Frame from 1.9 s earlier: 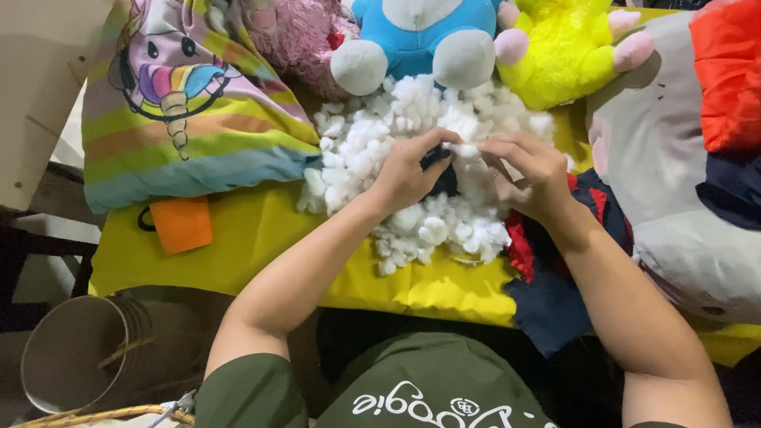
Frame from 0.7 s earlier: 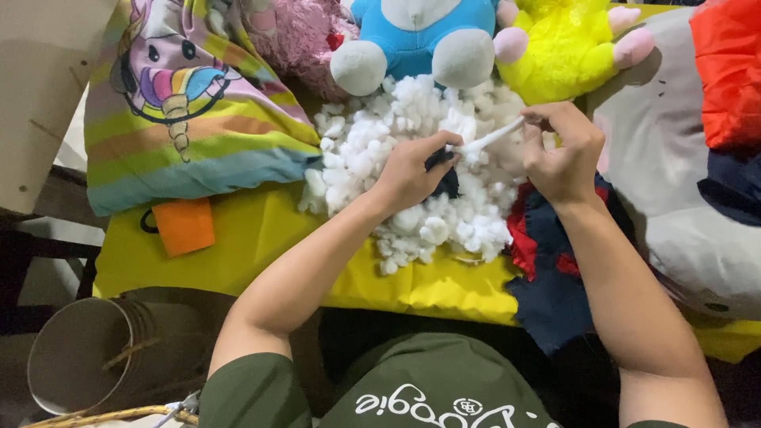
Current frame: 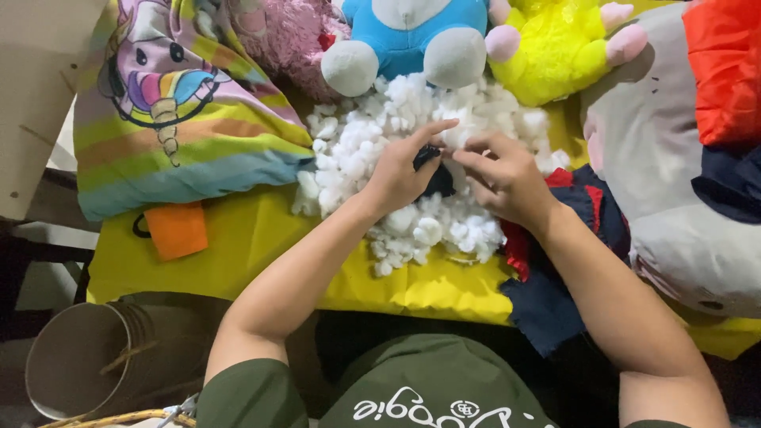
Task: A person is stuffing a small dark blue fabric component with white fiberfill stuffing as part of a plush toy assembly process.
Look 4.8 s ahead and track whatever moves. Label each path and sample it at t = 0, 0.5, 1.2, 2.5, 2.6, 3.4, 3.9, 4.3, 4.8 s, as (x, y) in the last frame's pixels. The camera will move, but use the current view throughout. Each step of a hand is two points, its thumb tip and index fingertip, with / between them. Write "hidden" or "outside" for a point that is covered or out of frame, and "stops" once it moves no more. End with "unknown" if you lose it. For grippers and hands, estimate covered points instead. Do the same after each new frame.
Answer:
small dark blue fabric piece: (434, 170) (425, 158) (446, 158) (434, 164) (434, 164) (436, 158) (433, 159) (433, 160) (446, 151)
tuft of white fiberfill: (453, 141) (509, 128) (485, 139) (464, 162) (464, 163) (475, 153) (461, 148) (462, 147) (479, 143)
left hand: (439, 153)/(457, 120) (412, 127)/(419, 133) (440, 157)/(454, 138) (451, 167)/(457, 145) (453, 167)/(457, 146) (449, 151)/(444, 136) (445, 151)/(440, 137) (451, 156)/(444, 140) (451, 154)/(445, 131)
right hand: (468, 163)/(452, 155) (533, 128)/(512, 123) (500, 136)/(497, 136) (465, 158)/(461, 158) (464, 160)/(461, 159) (461, 157)/(463, 145) (468, 159)/(458, 153) (449, 178)/(450, 159) (468, 155)/(471, 151)

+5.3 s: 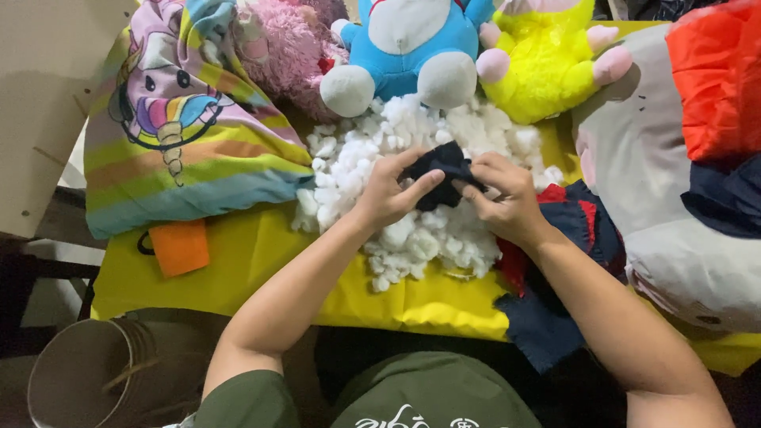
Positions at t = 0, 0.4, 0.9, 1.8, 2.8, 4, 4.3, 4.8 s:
small dark blue fabric piece: (442, 174) (442, 176) (439, 179) (436, 185) (430, 197) (415, 182) (429, 193) (430, 181)
tuft of white fiberfill: hidden hidden hidden (484, 189) (459, 169) (523, 141) (478, 178) (509, 178)
left hand: (439, 169)/(441, 162) (440, 170)/(439, 167) (438, 165)/(438, 163) (442, 165)/(440, 164) (454, 183)/(451, 157) (418, 149)/(425, 147) (444, 168)/(451, 142) (437, 186)/(435, 138)
right hand: (454, 182)/(456, 178) (441, 190)/(447, 182) (442, 193)/(456, 186) (450, 182)/(458, 180) (469, 169)/(466, 166) (533, 142)/(535, 141) (472, 181)/(461, 160) (498, 167)/(489, 173)

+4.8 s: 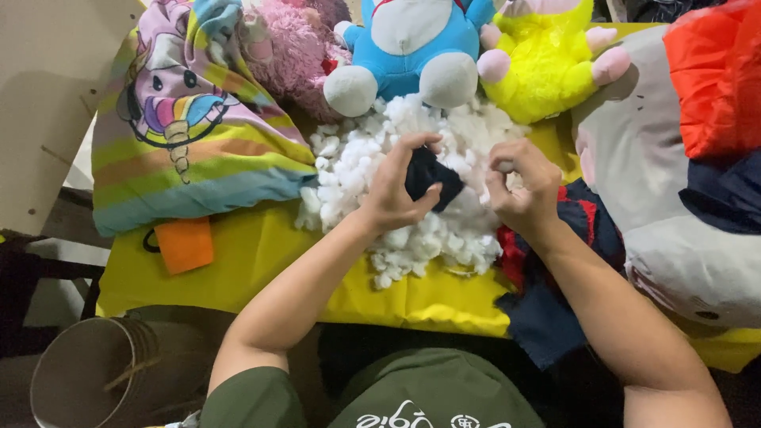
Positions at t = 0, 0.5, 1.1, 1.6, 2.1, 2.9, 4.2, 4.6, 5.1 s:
small dark blue fabric piece: (432, 178) (438, 178) (437, 184) (438, 183) (440, 179) (447, 177) (441, 177) (441, 177) (447, 174)
tuft of white fiberfill: (509, 176) (488, 164) hidden hidden hidden (500, 168) hidden hidden hidden
left hand: (439, 183)/(437, 136) (447, 177)/(444, 130) (446, 182)/(452, 139) (444, 180)/(459, 150) (439, 179)/(450, 178) (452, 183)/(443, 140) (448, 179)/(436, 141) stops
right hand: (498, 165)/(489, 170) (484, 159)/(483, 157) (459, 184)/(462, 182) (458, 182)/(459, 178) (466, 180)/(456, 177) (478, 164)/(491, 157) (451, 194)/(454, 167) (450, 192)/(470, 193) (461, 178)/(467, 158)

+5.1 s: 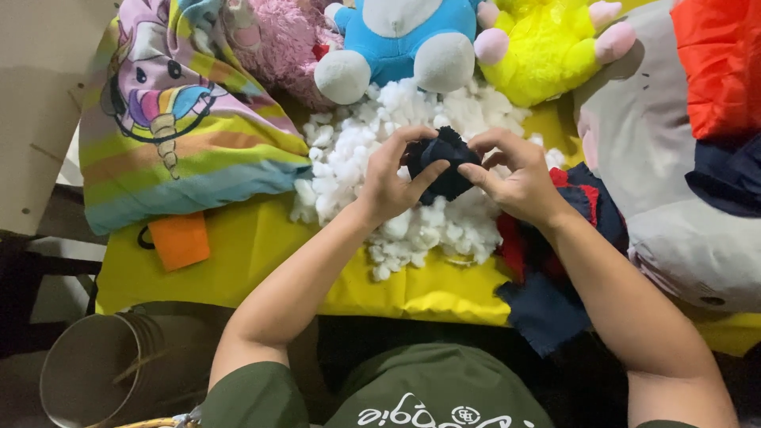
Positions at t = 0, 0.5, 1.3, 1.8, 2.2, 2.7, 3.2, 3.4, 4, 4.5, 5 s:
small dark blue fabric piece: (444, 163) (448, 163) (467, 148) (519, 135) (509, 128) (491, 139) (505, 148) (500, 150) (489, 151) stops
left hand: (442, 161)/(433, 131) (447, 162)/(433, 122) (463, 147)/(466, 116) (527, 156)/(521, 121) (509, 112)/(477, 124) (489, 127)/(480, 121) (508, 137)/(495, 144) (505, 141)/(493, 131) (494, 146)/(488, 145) (501, 153)/(494, 138) (491, 149)/(500, 147)
right hand: (459, 166)/(465, 145) (465, 161)/(468, 157) (478, 147)/(492, 119) (561, 131)/(551, 111) (516, 148)/(525, 135) (535, 131)/(526, 113) (514, 147)/(518, 134) (514, 152)/(517, 135) (512, 148)/(510, 139) (518, 136)/(515, 139) (518, 136)/(510, 134)

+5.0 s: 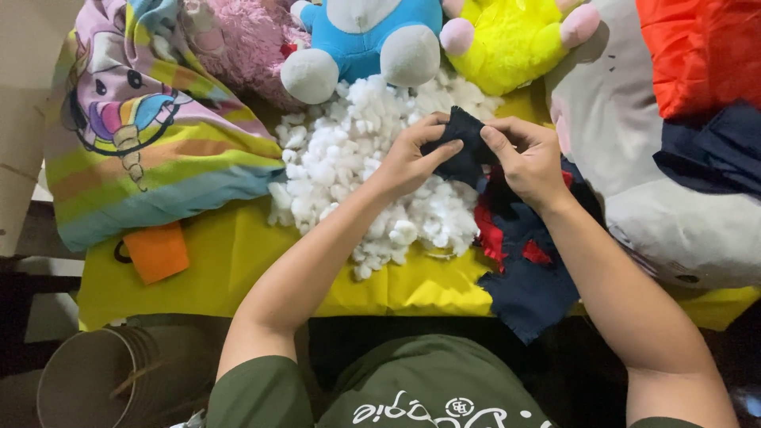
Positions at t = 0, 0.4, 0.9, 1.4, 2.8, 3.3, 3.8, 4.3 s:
left hand: (459, 142)/(467, 139) (462, 142)/(451, 158) (462, 144)/(457, 141) (461, 140)/(468, 143) (461, 155)/(471, 153) (472, 156)/(464, 142) (464, 143)/(469, 152) (460, 145)/(458, 143)
right hand: (485, 127)/(478, 126) (477, 139)/(474, 132) (482, 133)/(477, 127) (480, 137)/(479, 126) (479, 134)/(470, 139) (482, 131)/(479, 134) stops

